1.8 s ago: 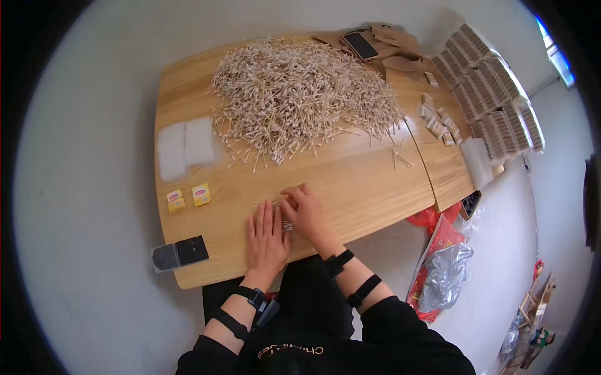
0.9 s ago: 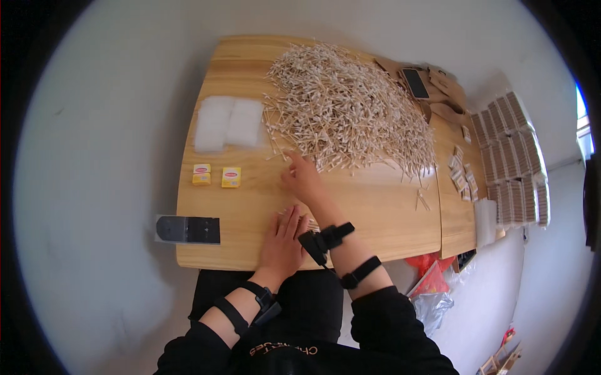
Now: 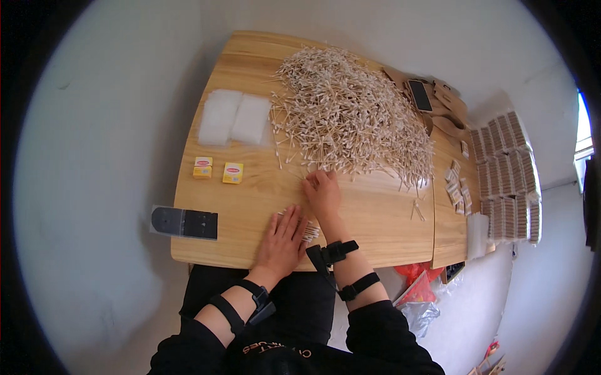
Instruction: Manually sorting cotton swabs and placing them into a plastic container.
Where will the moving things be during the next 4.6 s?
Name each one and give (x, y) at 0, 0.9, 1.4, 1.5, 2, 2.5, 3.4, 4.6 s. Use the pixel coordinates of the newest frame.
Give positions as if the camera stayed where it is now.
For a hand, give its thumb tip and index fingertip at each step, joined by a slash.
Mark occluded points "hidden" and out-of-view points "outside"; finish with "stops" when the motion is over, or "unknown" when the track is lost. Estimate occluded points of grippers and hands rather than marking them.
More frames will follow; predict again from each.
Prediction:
right hand: (304, 182)/(312, 177) (297, 177)/(302, 174) (329, 194)/(332, 192) (328, 185)/(337, 182) (322, 204)/(327, 200) (327, 194)/(335, 189) (321, 187)/(322, 174) (325, 221)/(318, 203)

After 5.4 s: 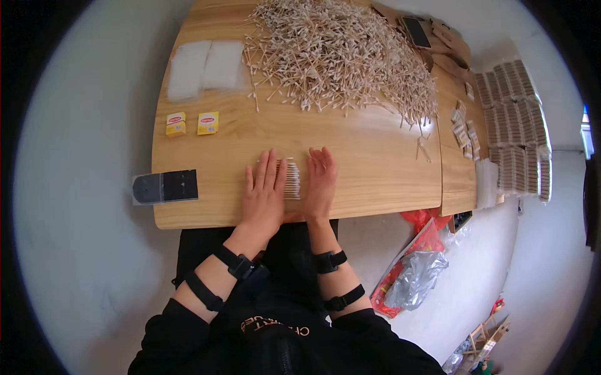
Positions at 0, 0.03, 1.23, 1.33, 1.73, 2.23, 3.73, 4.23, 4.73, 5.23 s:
row of cotton swabs: (284, 178) (284, 178) (277, 173) (275, 173) (274, 175) (278, 181) (244, 180) (241, 181) (242, 183) (203, 177)
left hand: (294, 205)/(282, 159) (290, 201)/(282, 158) (286, 210)/(273, 158) (284, 211)/(269, 158) unknown
right hand: (332, 162)/(322, 147) (332, 163)/(322, 147) (310, 158)/(307, 143) (305, 156)/(307, 142) (287, 161)/(291, 153) (296, 165)/(293, 151) (257, 167)/(259, 165) (263, 156)/(259, 143) (251, 164)/(250, 148) (198, 160)/(199, 147)

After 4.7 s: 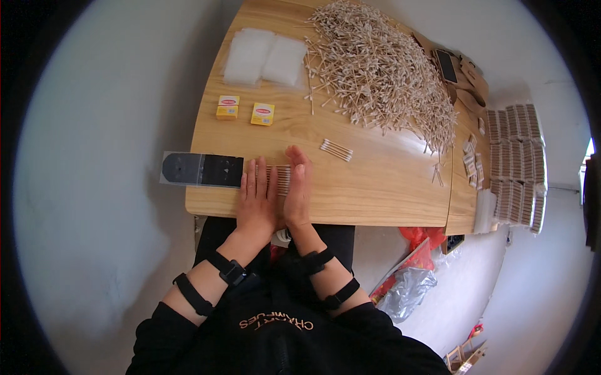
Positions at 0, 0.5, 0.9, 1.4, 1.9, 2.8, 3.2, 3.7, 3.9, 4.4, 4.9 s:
row of cotton swabs: (275, 179) (233, 166) (227, 171) (217, 170) (216, 171) (206, 169) (196, 172) (192, 169) stops
left hand: (284, 213)/(273, 167) (239, 184)/(230, 150) (246, 201)/(221, 155) (213, 190)/(200, 163) (199, 178)/(194, 169) (201, 171)/(191, 167) (175, 151)/(182, 159) (181, 151)/(187, 157) (183, 150)/(189, 159) (171, 158)/(179, 167) (171, 165)/(177, 170)
right hand: (302, 163)/(297, 148) (249, 148)/(247, 135) (253, 151)/(252, 128) (234, 148)/(231, 126) (234, 149)/(230, 129) (221, 149)/(219, 132) (213, 150)/(211, 132) (216, 153)/(224, 135) (213, 152)/(221, 135) (272, 113)/(276, 94) (265, 123)/(269, 112)

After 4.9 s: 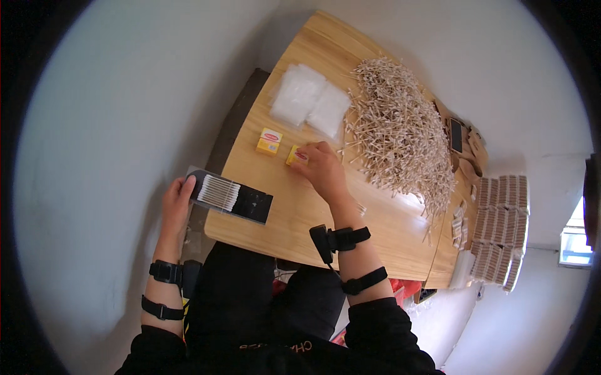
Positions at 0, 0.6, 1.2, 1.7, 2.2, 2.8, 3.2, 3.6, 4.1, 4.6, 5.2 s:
row of cotton swabs: (361, 208) (361, 208) (361, 208) (361, 208) (361, 208) (361, 208) (361, 208) (361, 208) (361, 208) (361, 208) (337, 206)
yellow paper label: hidden (322, 164) (250, 224) (247, 242) (250, 203) (233, 200) (221, 192) stops
yellow paper label: hidden (286, 189) (286, 189) (286, 189) (286, 189) (286, 189) (286, 189) (286, 189) (285, 189) (309, 156) (309, 156)
left hand: (191, 178)/(194, 183) (183, 188)/(183, 185) (244, 221)/(245, 223) (244, 239)/(240, 230) (195, 185)/(185, 178) (205, 168)/(209, 175) (205, 169)/(207, 176) (201, 167)/(204, 173) (182, 172)/(180, 171) (249, 204)/(246, 180) (333, 231)/(344, 201)
right hand: (296, 165)/(301, 154) (330, 159)/(331, 157) (274, 219)/(277, 199) (253, 238)/(254, 226) (258, 201)/(260, 196) (241, 199)/(245, 193) (232, 191)/(245, 179) (240, 189)/(253, 169) (285, 203)/(285, 193) (324, 194)/(335, 181) (361, 181)/(364, 171)

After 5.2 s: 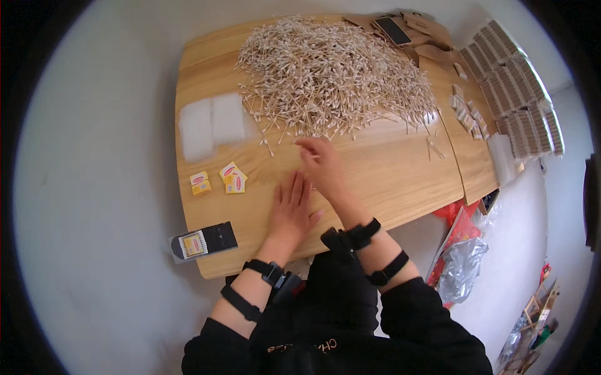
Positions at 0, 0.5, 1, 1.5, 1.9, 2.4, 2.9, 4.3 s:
row of cotton swabs: (300, 187) (291, 199) (312, 202) (312, 200) (311, 199) (312, 201) (307, 205) (314, 201)
left hand: (317, 210)/(305, 178) (304, 226)/(289, 193) (324, 231)/(316, 197) unknown
right hand: (302, 151)/(299, 140) (297, 139)/(298, 134) (333, 151)/(341, 133) (318, 177)/(321, 169) (314, 148)/(325, 144) (320, 180)/(323, 176) (274, 180)/(289, 159) (347, 180)/(349, 169)

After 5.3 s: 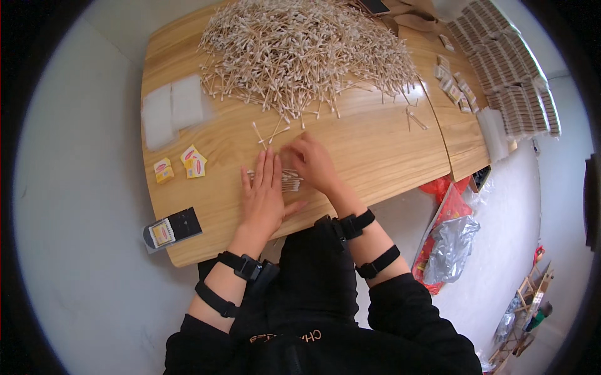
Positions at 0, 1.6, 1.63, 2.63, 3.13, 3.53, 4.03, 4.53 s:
left hand: (302, 203)/(276, 156) (306, 217)/(278, 170) (307, 217)/(278, 170) (297, 218)/(269, 168) (292, 214)/(270, 161) unknown
right hand: (292, 156)/(284, 147) (277, 151)/(272, 144) (281, 157)/(277, 151) (313, 162)/(306, 145) (301, 169)/(300, 160) (293, 183)/(292, 176) (304, 172)/(304, 164) (287, 180)/(287, 174)

